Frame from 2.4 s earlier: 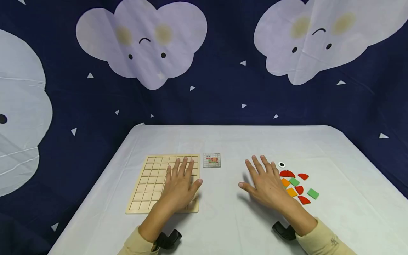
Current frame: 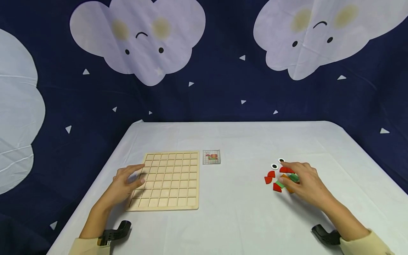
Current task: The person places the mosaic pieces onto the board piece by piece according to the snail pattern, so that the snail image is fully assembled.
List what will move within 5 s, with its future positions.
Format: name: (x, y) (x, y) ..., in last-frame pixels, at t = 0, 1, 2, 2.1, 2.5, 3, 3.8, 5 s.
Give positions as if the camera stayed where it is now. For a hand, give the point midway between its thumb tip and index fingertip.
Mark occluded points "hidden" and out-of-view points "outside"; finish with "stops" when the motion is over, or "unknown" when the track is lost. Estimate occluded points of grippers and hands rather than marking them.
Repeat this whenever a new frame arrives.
wooden grid board: (166, 180) (166, 180) (166, 180) (166, 180) (166, 180) (166, 180) (171, 181) (211, 182)
snail pattern card: (212, 157) (212, 157) (212, 157) (212, 157) (212, 157) (212, 158) (217, 159) (248, 158)
left hand: (144, 173) (139, 178) (140, 178) (140, 178) (140, 178) (139, 179) (143, 180) (182, 181)
right hand: (281, 172) (275, 171) (229, 157) (227, 156) (219, 153) (214, 155) (221, 159) (252, 158)

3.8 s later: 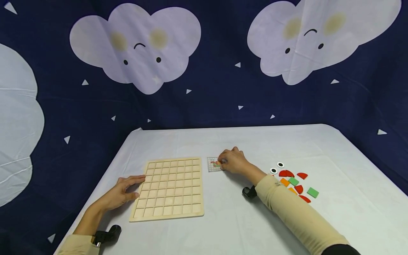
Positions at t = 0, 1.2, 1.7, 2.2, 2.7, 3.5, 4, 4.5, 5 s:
wooden grid board: (170, 188) (211, 187) (219, 186) (226, 187) stops
snail pattern card: (216, 164) (247, 162) (254, 163) (259, 163) stops
left hand: (143, 188) (182, 188) (191, 186) (196, 185) stops
right hand: (220, 164) (251, 162) (258, 162) (263, 163) (264, 162) (276, 160) (288, 166) (288, 170) (287, 173)

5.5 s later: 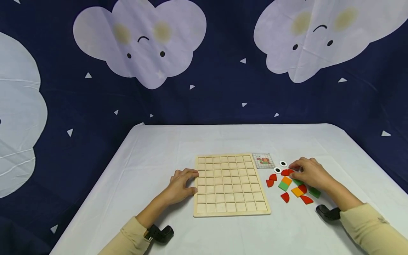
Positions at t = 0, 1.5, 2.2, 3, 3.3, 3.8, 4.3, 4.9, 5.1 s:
red quarter-circle tile: (291, 171) (246, 168) (243, 171) stops
red quarter-circle tile: (270, 183) (270, 183) (270, 183) (270, 183) (270, 183) (270, 183) (271, 183) (257, 179) (252, 179)
right hand: (290, 173) (245, 170) (241, 172) (260, 171) (266, 179) (268, 184) (270, 185) (256, 180) (250, 179)

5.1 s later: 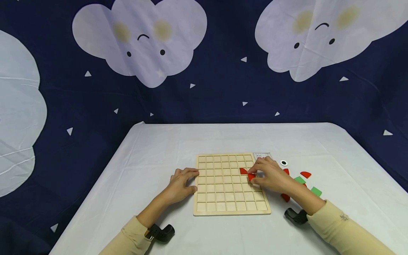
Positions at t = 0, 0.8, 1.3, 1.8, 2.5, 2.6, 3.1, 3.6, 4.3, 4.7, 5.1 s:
right hand: (250, 179) (243, 179) (243, 180) (244, 180) (245, 179) (244, 178) (262, 174) (279, 175) (288, 180) (288, 182) (291, 183)

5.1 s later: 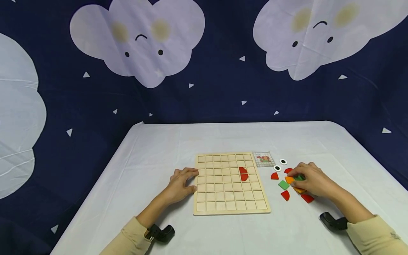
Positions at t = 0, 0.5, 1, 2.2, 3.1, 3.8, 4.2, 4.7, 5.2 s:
orange square tile: (289, 180) (286, 175) (256, 166) (235, 169) stops
right hand: (290, 182) (287, 176) (258, 168) (235, 171) (235, 172) (242, 164) (271, 168) (292, 189) (299, 193)

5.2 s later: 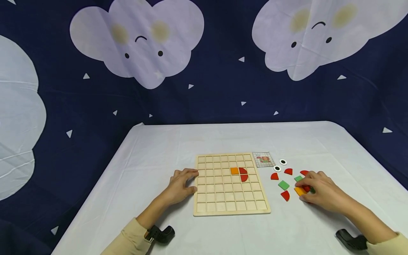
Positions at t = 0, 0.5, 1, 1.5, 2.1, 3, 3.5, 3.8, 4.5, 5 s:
orange square tile: (300, 191) (301, 191) (279, 181) (249, 175) (237, 177) stops
right hand: (299, 193) (301, 193) (280, 183) (251, 177) (238, 179) (236, 180) (237, 179) (248, 172) (284, 168) (290, 171)

